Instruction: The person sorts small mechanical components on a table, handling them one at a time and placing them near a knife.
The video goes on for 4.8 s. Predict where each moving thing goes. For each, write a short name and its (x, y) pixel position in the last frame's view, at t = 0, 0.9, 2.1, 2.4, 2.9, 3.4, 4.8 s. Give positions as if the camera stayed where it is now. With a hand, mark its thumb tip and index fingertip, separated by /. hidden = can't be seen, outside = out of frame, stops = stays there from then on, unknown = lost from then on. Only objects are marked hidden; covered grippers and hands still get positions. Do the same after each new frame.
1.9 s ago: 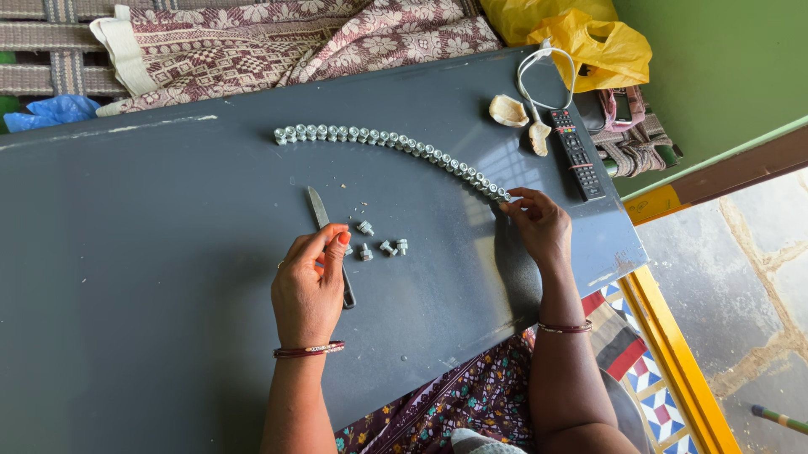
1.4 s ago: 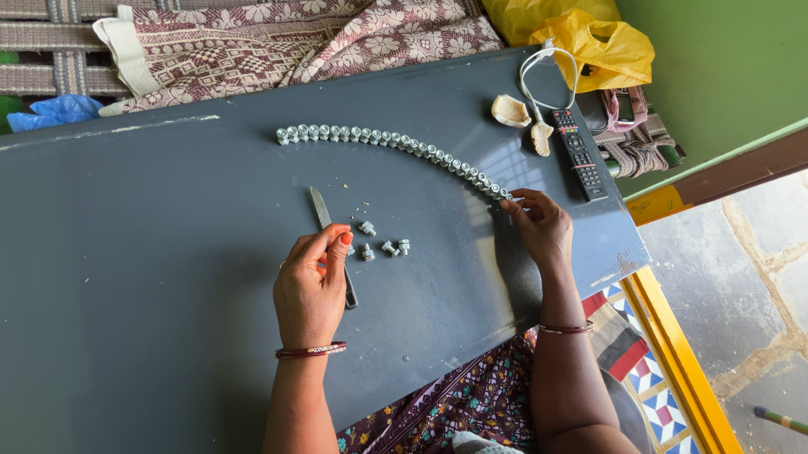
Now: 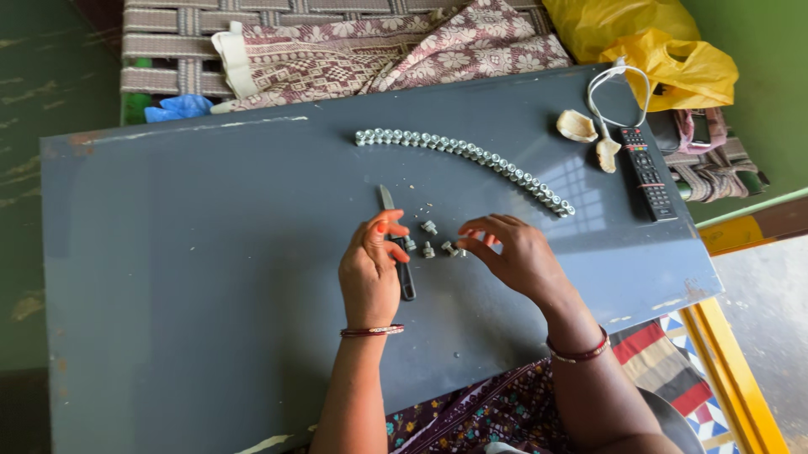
small silver bolt with nut: (448, 248) (454, 242) (454, 239) (450, 243) (507, 236) (574, 229) (575, 220)
left hand: (374, 221)/(398, 213) (416, 231)/(416, 210) (431, 250)/(433, 236) (428, 250)/(431, 237) (430, 242)/(430, 228) stops
right hand: (461, 243)/(463, 229) (447, 254)/(450, 236) (449, 261)/(456, 238) (449, 271)/(453, 233) (501, 246)/(502, 226) (571, 230)/(582, 222) (566, 227)/(577, 216)

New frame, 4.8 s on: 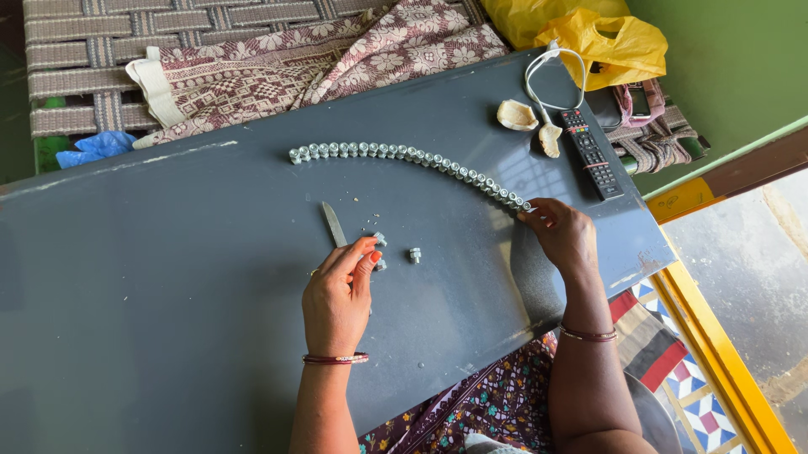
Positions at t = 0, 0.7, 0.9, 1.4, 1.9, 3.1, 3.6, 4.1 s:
left hand: (376, 252)/(375, 238) (366, 247)/(366, 238) (348, 242)/(363, 240) (340, 242)/(342, 220) (352, 242)/(353, 226) (354, 243)/(358, 228) stops
right hand: (521, 216)/(532, 203) (481, 236)/(482, 222) (467, 231)/(463, 241) (461, 213)/(459, 190) (435, 168)/(439, 146) (434, 165)/(440, 142) (443, 168)/(451, 149) (444, 175)/(451, 150)

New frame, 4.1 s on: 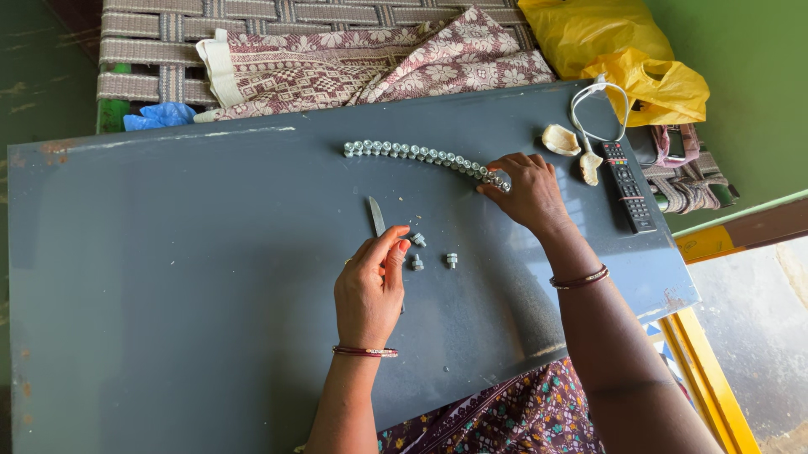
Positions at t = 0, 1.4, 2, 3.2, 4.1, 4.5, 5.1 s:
small silver bolt with nut: (451, 260) (458, 264) (421, 246) (415, 251) (411, 246) stops
curved row of silver bolts: (453, 161) (494, 167) (494, 167) (494, 167) (471, 170) stops
right hand: (481, 190)/(491, 168) (450, 274)/(456, 253) (418, 262)/(408, 234) (524, 226)/(524, 202) (614, 185)/(533, 179) (607, 193)/(529, 184) (601, 202)/(527, 186)

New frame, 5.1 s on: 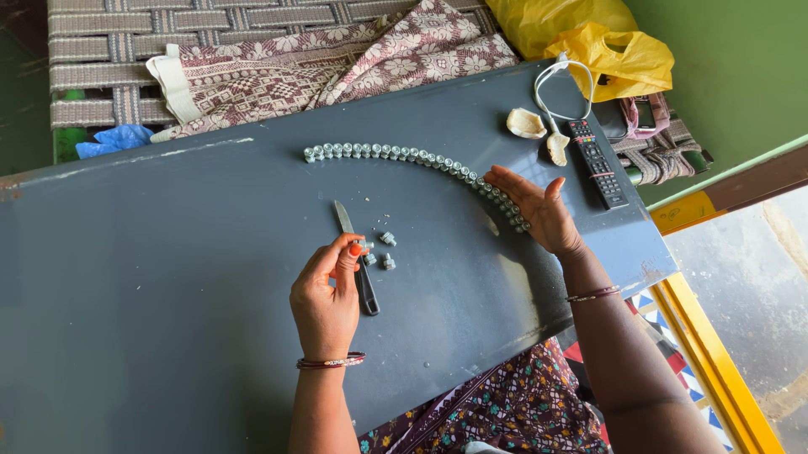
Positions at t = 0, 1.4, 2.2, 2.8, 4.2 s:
right hand: (564, 178)/(493, 170) (469, 205)/(478, 170) (467, 191)/(472, 168) (469, 187)/(477, 170) (506, 255)/(512, 201)

